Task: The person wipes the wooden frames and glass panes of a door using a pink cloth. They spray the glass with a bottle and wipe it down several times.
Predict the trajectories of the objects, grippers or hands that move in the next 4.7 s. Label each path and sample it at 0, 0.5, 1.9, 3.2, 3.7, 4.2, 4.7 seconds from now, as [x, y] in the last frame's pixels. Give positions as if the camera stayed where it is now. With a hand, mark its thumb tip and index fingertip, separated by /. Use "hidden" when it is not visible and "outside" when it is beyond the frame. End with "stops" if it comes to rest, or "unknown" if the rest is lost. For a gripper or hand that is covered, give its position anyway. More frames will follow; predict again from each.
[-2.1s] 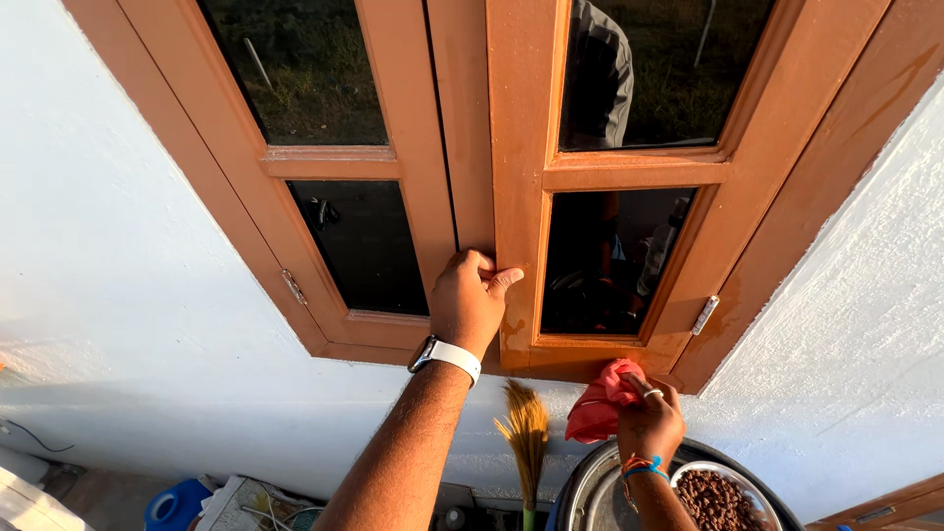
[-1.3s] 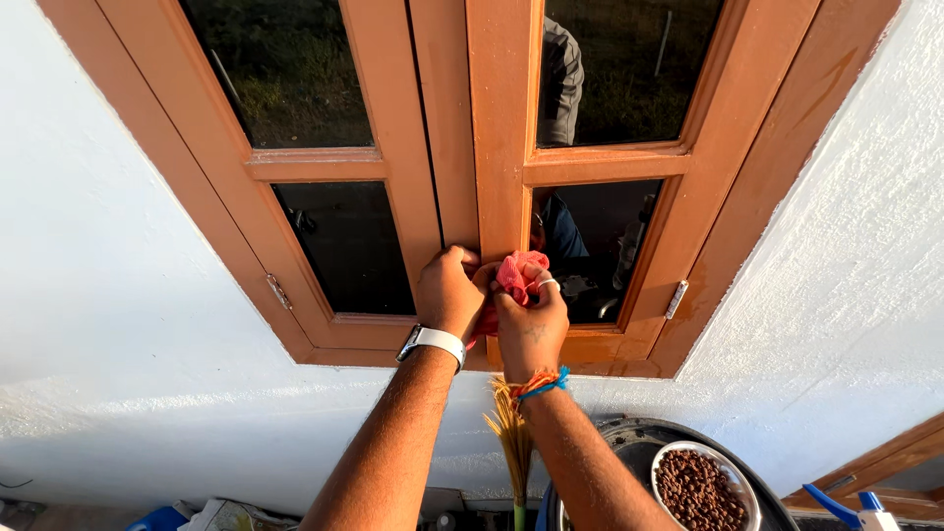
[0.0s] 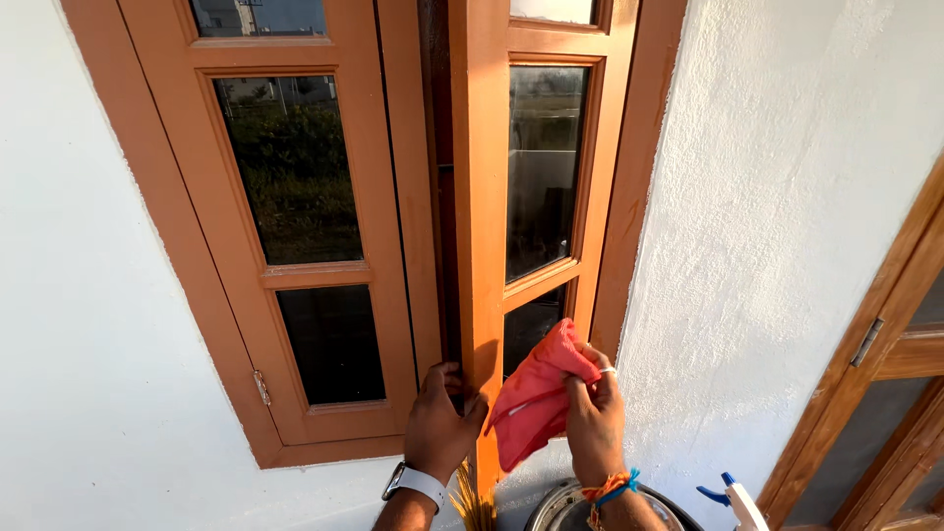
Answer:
pink cloth: [538, 395] [524, 251] [527, 284] [530, 272] [541, 86] [553, 367] [610, 359]
wooden window shutter with glass panes and handle: [538, 184] [542, 175] [528, 177] [537, 153] [559, 132] [541, 180] [612, 180]
left hand: [484, 395]/[453, 367] [497, 236]/[471, 249] [481, 246]/[464, 255] [496, 243]/[470, 255] [509, 246]/[478, 261] [500, 231]/[472, 242] [541, 283]/[561, 256]
right hand: [570, 373]/[573, 350] [516, 307]/[522, 251] [528, 298]/[521, 265] [531, 294]/[538, 247] [554, 99]/[543, 40] [559, 364]/[554, 335] [648, 365]/[642, 329]

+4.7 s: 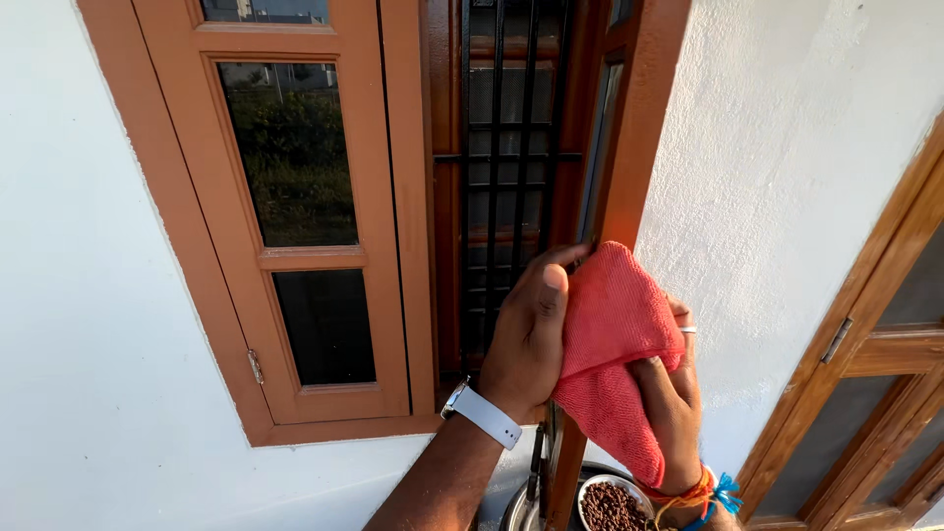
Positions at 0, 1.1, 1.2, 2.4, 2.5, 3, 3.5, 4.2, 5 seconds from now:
pink cloth: [614, 342] [561, 362] [564, 366] [592, 460] [590, 462] [561, 449] [515, 452] [521, 450] [536, 407]
wooden window shutter with glass panes and handle: [619, 170] [693, 214] [693, 217] [649, 263] [649, 263] [649, 263] [649, 263] [649, 263] [688, 230]
clear spray bottle with white and blue nozzle: [696, 458] [696, 458] [696, 458] [668, 501] [672, 499] outside [565, 526] stops
left hand: [560, 268]/[571, 242] [574, 351]/[551, 320] [579, 355]/[556, 323] [608, 457]/[588, 429] [607, 459]/[587, 431] [573, 437]/[551, 416] [522, 439]/[498, 423] [528, 438]/[506, 420] [546, 397]/[526, 377]
right hand: [645, 349]/[640, 314] [711, 325]/[741, 310] [719, 326]/[744, 312] [648, 509]/[680, 487] [653, 507]/[684, 483] outside/[694, 512] outside/[567, 492] [628, 496]/[653, 461] [694, 433]/[704, 416]

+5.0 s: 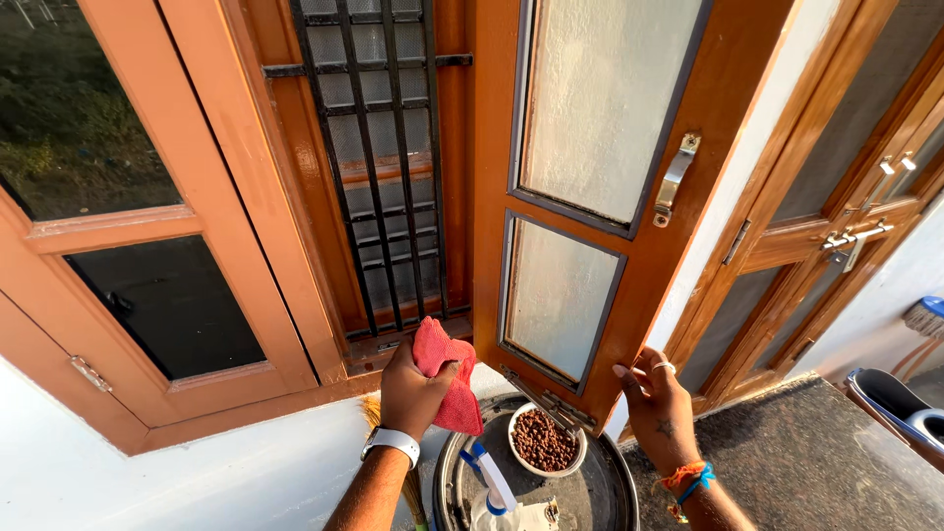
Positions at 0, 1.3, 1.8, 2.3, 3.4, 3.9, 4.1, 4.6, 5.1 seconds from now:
pink cloth: [447, 373] [495, 284] [465, 376] [452, 429] [455, 425] [508, 351] [534, 374] [607, 392] [602, 437]
wooden window shutter with glass panes and handle: [597, 140] [550, 113] [554, 168] [637, 35] stops
white bowl of brown beans: [547, 440] [547, 440] [547, 440] [529, 417] [579, 491] [587, 489] stops
left hand: [457, 360]/[433, 340] [494, 289]/[499, 219] [477, 374]/[470, 324] [461, 415]/[448, 387] [463, 416]/[445, 381] [516, 337]/[496, 320] [540, 368]/[546, 346] [462, 452]/[436, 437] [503, 461]/[493, 450]
right hand: [619, 372]/[629, 351] [586, 276]/[593, 280] [579, 420]/[584, 429] [560, 434]/[565, 427] [600, 527]/[625, 523] [519, 417]/[558, 342] [525, 398]/[533, 359] [610, 398]/[614, 382] [602, 444]/[615, 417]

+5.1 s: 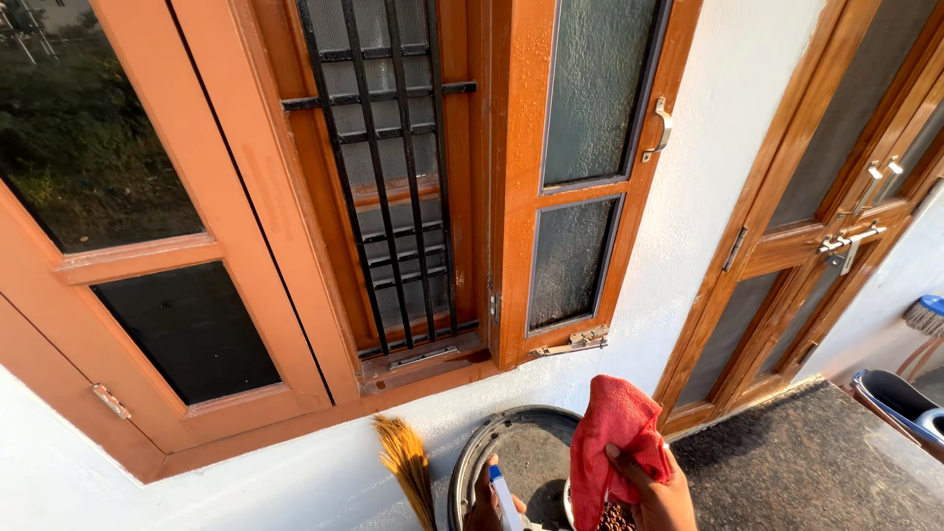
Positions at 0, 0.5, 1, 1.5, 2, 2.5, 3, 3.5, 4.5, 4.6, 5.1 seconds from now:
pink cloth: [615, 442] [634, 437] [632, 429] [662, 372] [697, 275] [727, 211] [840, 69] outside hidden hidden outside
clear spray bottle with white and blue nozzle: [504, 506] [521, 435] [572, 420] [627, 414] [621, 419] [678, 444] [807, 457] hidden hidden hidden outside
left hand: [517, 465]/[507, 455] [524, 426]/[506, 383] [545, 380]/[539, 358] [590, 324]/[579, 324] [588, 264]/[567, 258] [623, 216]/[592, 222] [684, 108]/[626, 120] outside unknown
right hand: [615, 449]/[629, 422] [628, 438]/[637, 414] [632, 439]/[639, 417] [663, 379]/[671, 357] [696, 286]/[704, 256] [729, 222]/[740, 180] [847, 84]/[851, 21] outside unknown

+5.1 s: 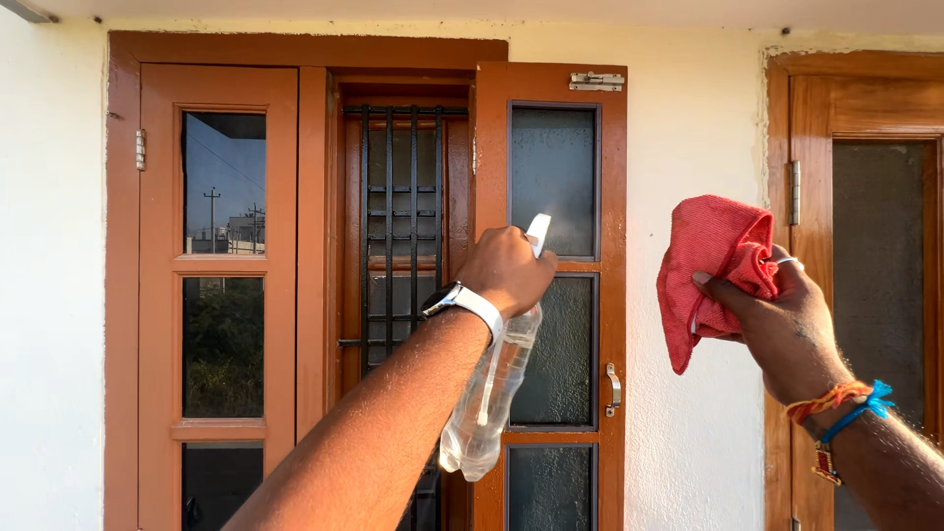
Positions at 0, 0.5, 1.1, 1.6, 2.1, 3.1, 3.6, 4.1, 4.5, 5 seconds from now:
pink cloth: [714, 271] [661, 292] [626, 331] [678, 424] [719, 469] outside outside outside outside outside
clear spray bottle with white and blue nozzle: [496, 369] [424, 410] [396, 476] outside outside outside outside outside outside outside
left hand: [545, 255]/[527, 263] [483, 300]/[466, 319] [466, 373]/[448, 377] [535, 441]/[519, 447] [584, 478]/[572, 476] outside outside outside outside outside
right hand: [704, 281]/[730, 251] [651, 299]/[669, 271] [620, 337]/[639, 309] [673, 432]/[702, 396] [714, 475]/[738, 447] outside outside outside outside outside

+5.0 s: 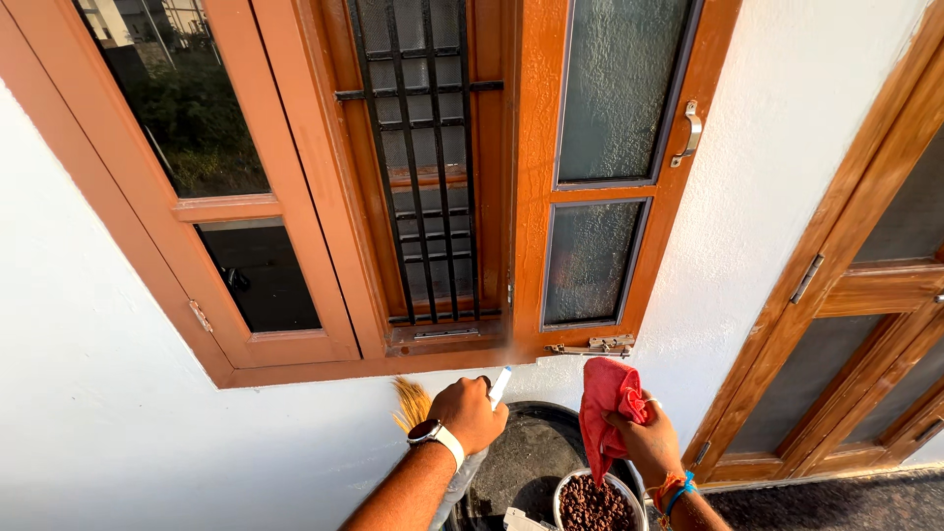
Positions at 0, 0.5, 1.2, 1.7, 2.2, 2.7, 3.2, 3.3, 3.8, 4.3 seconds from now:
pink cloth: [611, 409] [602, 427] [616, 452] [610, 416] [668, 321] outside outside outside outside outside
clear spray bottle with white and blue nozzle: [468, 460] [484, 456] [504, 439] [515, 406] hidden hidden hidden hidden hidden hidden
left hand: [500, 407]/[483, 406] [513, 391]/[503, 385] [523, 421]/[507, 381] [532, 405]/[503, 366] [516, 216]/[476, 151] outside outside outside outside outside
right hand: [607, 414]/[630, 391] [597, 429]/[617, 405] [609, 463]/[636, 440] [588, 413]/[611, 395] [646, 327]/[669, 297] [784, 20]/outside outside outside outside outside

